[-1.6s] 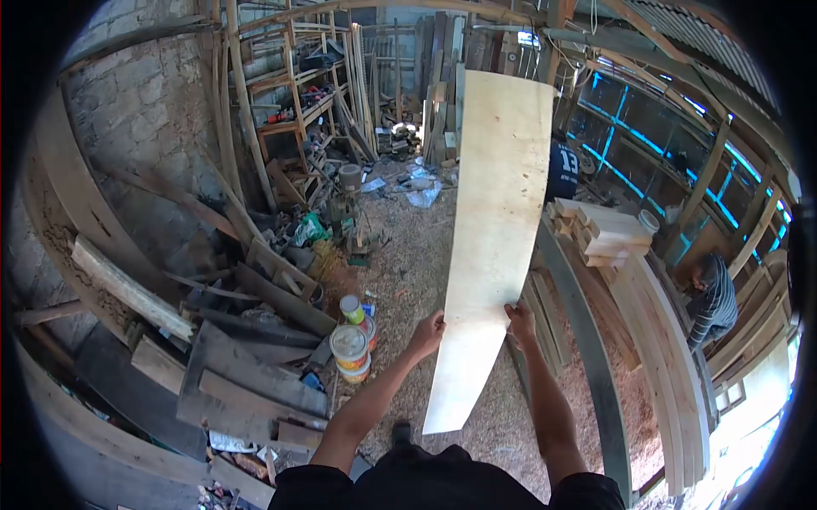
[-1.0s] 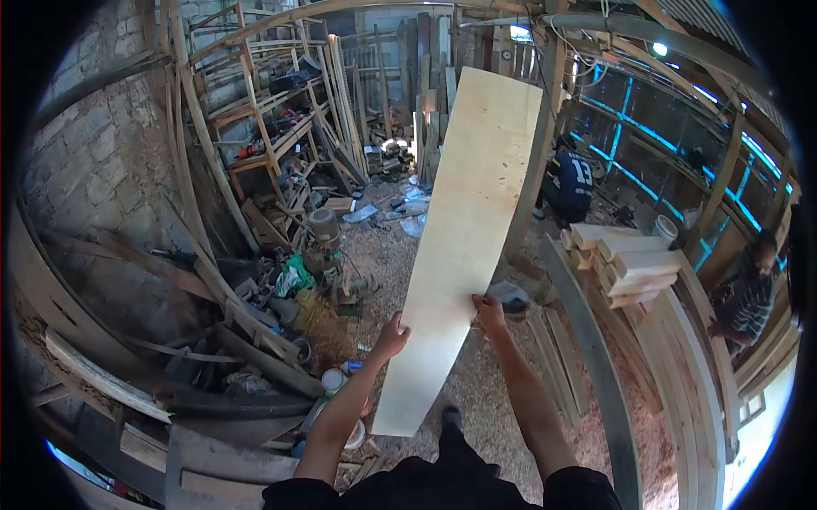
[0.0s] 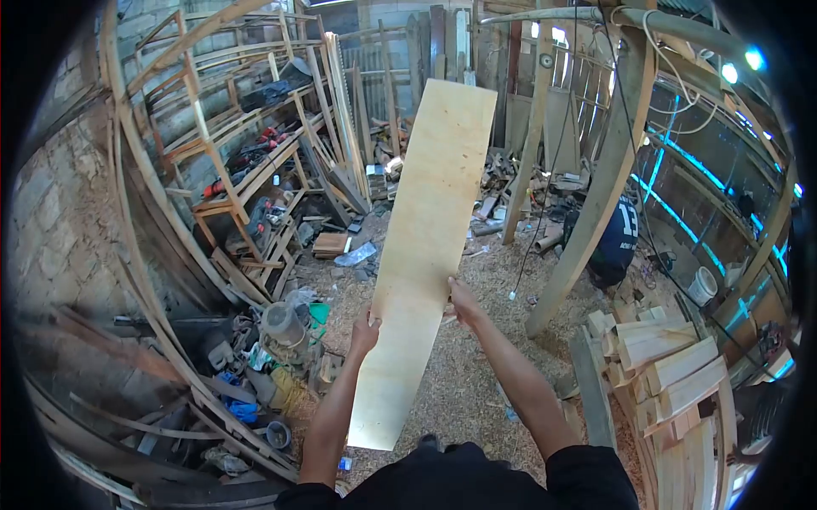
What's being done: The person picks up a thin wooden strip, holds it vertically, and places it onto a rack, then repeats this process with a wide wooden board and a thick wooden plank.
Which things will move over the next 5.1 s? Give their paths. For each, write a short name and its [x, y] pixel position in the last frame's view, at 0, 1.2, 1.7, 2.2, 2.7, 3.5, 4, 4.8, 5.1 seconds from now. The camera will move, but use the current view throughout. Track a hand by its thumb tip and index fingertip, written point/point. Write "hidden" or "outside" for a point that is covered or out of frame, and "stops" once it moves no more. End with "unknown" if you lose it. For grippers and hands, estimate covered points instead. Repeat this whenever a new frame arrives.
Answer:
wide pale plywood board: [423, 255] [420, 182] [428, 155] [431, 131] [441, 128] [447, 132] [444, 136] [447, 147] [446, 146]
left hand: [379, 322]/[374, 307] [407, 175]/[405, 170] [415, 148]/[413, 144] [431, 123]/[430, 123] [439, 114]/[438, 116] [439, 110]/[438, 111] [442, 111]/[440, 112] [436, 120]/[435, 121] [436, 121]/[434, 122]
right hand: [448, 281]/[444, 281] [443, 152]/[440, 159] [442, 133]/[443, 137] [453, 112]/[454, 115] [458, 108]/[460, 111] [455, 106]/[456, 107] [459, 106]/[460, 108] [453, 116]/[454, 117] [452, 115]/[454, 116]

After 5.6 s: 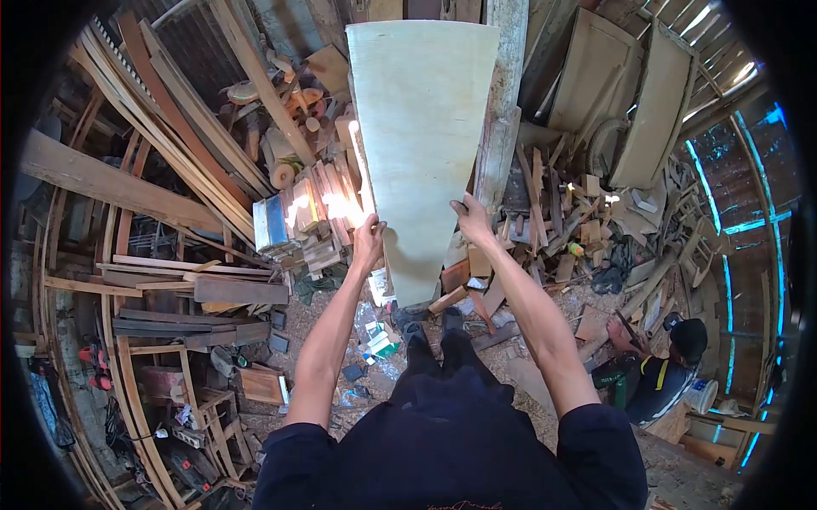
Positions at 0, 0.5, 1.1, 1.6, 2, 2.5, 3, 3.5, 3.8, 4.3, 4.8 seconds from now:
wide pale plywood board: [420, 159] [419, 165] [410, 176] [404, 168] [404, 169] [414, 161] [414, 161] hidden hidden hidden hidden
left hand: [383, 220]/[378, 218] [389, 198]/[380, 189] [394, 190]/[375, 177] [391, 166]/[376, 154] [392, 175]/[378, 164] [403, 415]/[403, 417] [400, 472]/[398, 469] outside outside outside outside
right hand: [454, 201]/[457, 195] [455, 188]/[462, 182] [451, 175]/[456, 159] [440, 163]/[445, 142] [445, 166]/[448, 145] [486, 323]/[483, 317] [402, 380]/[405, 385] [372, 463]/[373, 460] [376, 495]/[378, 492] outside outside

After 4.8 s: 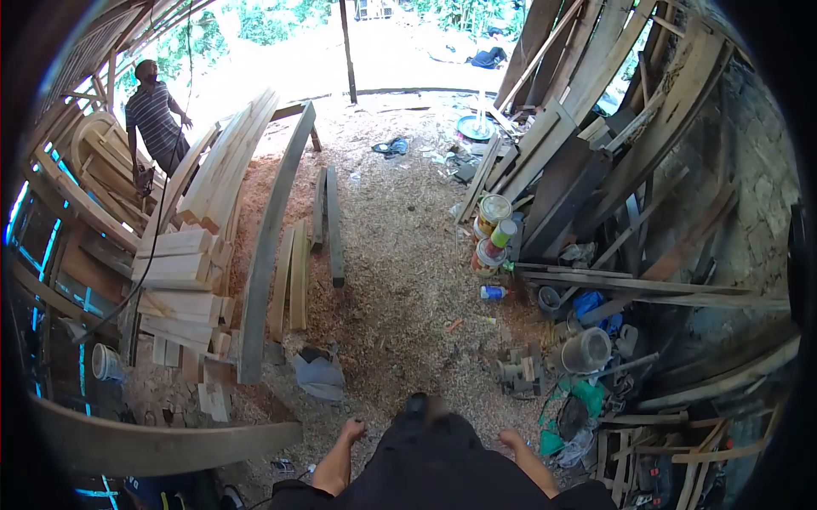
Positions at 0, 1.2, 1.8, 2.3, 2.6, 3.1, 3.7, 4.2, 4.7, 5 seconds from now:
left hand: [364, 423]/[364, 424] [372, 232]/[370, 236] [391, 151]/[391, 155] [395, 126]/[394, 130] [412, 113]/[411, 117] [409, 98]/[409, 101] [436, 95]/[434, 98] [451, 98]/[453, 99] [460, 84]/[460, 86] [465, 84]/[465, 85]
right hand: [496, 433]/[496, 433] [480, 222]/[479, 225] [460, 183]/[459, 187] [459, 155]/[458, 159] [456, 143]/[455, 146] [435, 166]/[435, 169] [435, 130]/[434, 134] [461, 108]/[461, 112] [457, 102]/[459, 106] [464, 92]/[466, 96]

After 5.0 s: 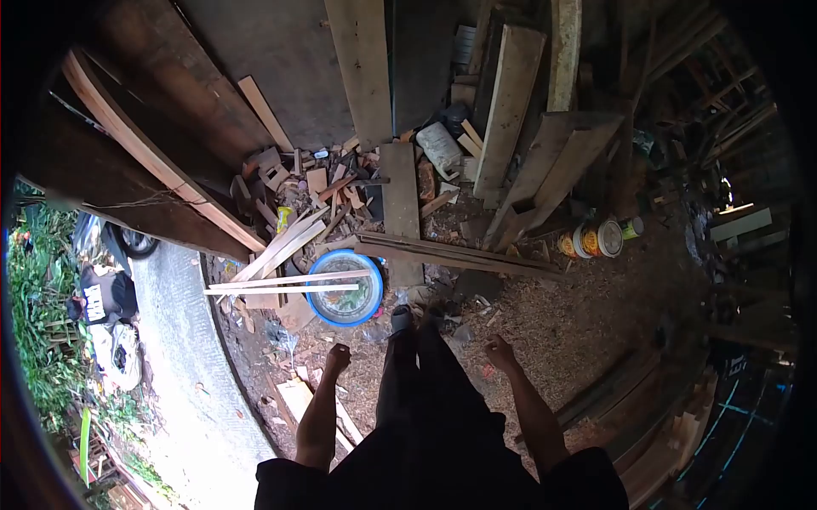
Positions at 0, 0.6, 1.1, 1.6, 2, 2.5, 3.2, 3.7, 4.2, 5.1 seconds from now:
long narrow brown wooden plank: [437, 259] [437, 259] [427, 264] [427, 263] [425, 276] [428, 298] [420, 241] [517, 218] [637, 285] [707, 333]
left hand: [349, 349]/[350, 348] [380, 311]/[382, 307] [394, 263]/[396, 250] [391, 255]/[394, 246] [388, 265]/[391, 256] [386, 282]/[389, 270] [373, 229]/[358, 195] [567, 230]/[526, 184] [742, 390]/[742, 356] [680, 411]/[685, 396]
right hand: [486, 347]/[490, 338] [455, 320]/[457, 314] [444, 274]/[445, 258] [446, 265]/[445, 257] [444, 267]/[444, 262] [450, 281]/[449, 274] [461, 295]/[470, 263] [541, 375]/[573, 351] [617, 420]/[635, 408] [707, 405]/[715, 402]

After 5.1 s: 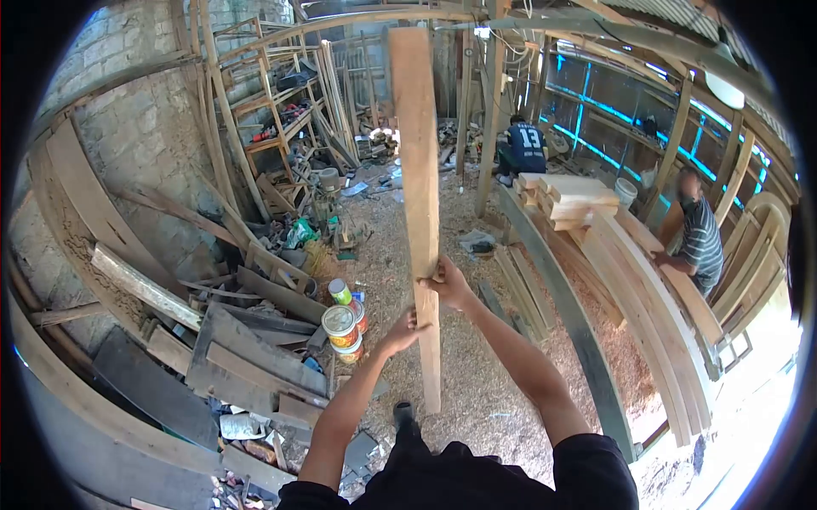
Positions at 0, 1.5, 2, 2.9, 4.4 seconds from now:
long narrow brown wooden plank: [424, 229] [417, 129] [412, 115] [399, 99] [387, 85]
left hand: [429, 324]/[422, 309] [418, 164]/[416, 166] [414, 143]/[412, 144] [403, 117]/[401, 118] [390, 98]/[388, 98]
right hand: [423, 282]/[430, 262] [417, 136]/[419, 133] [413, 123]/[414, 121] [402, 102]/[401, 100] [388, 86]/[388, 87]

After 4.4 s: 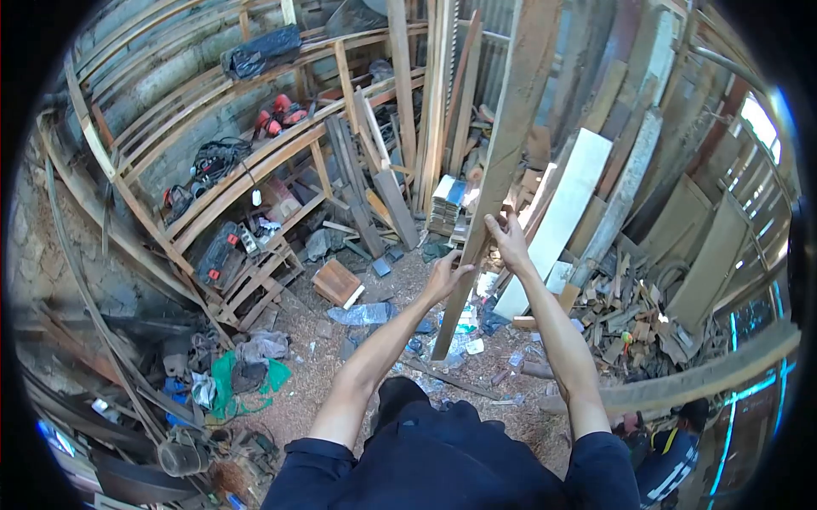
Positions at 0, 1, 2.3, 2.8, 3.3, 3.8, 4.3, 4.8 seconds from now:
long narrow brown wooden plank: [494, 191] [420, 104] [420, 83] [410, 88] [393, 104] stops
left hand: [472, 267]/[466, 257] [413, 147]/[410, 142] [416, 99]/[414, 93] [412, 103]/[408, 100] [398, 97]/[392, 94] [398, 97]/[391, 96] [394, 103]/[388, 99] [406, 148]/[405, 150]
right hand: [489, 217]/[492, 206] [416, 119]/[417, 117] [416, 81]/[418, 82] [414, 79]/[414, 79] [398, 100]/[399, 100] [401, 95]/[399, 94] [397, 104]/[395, 99] [416, 135]/[413, 136]

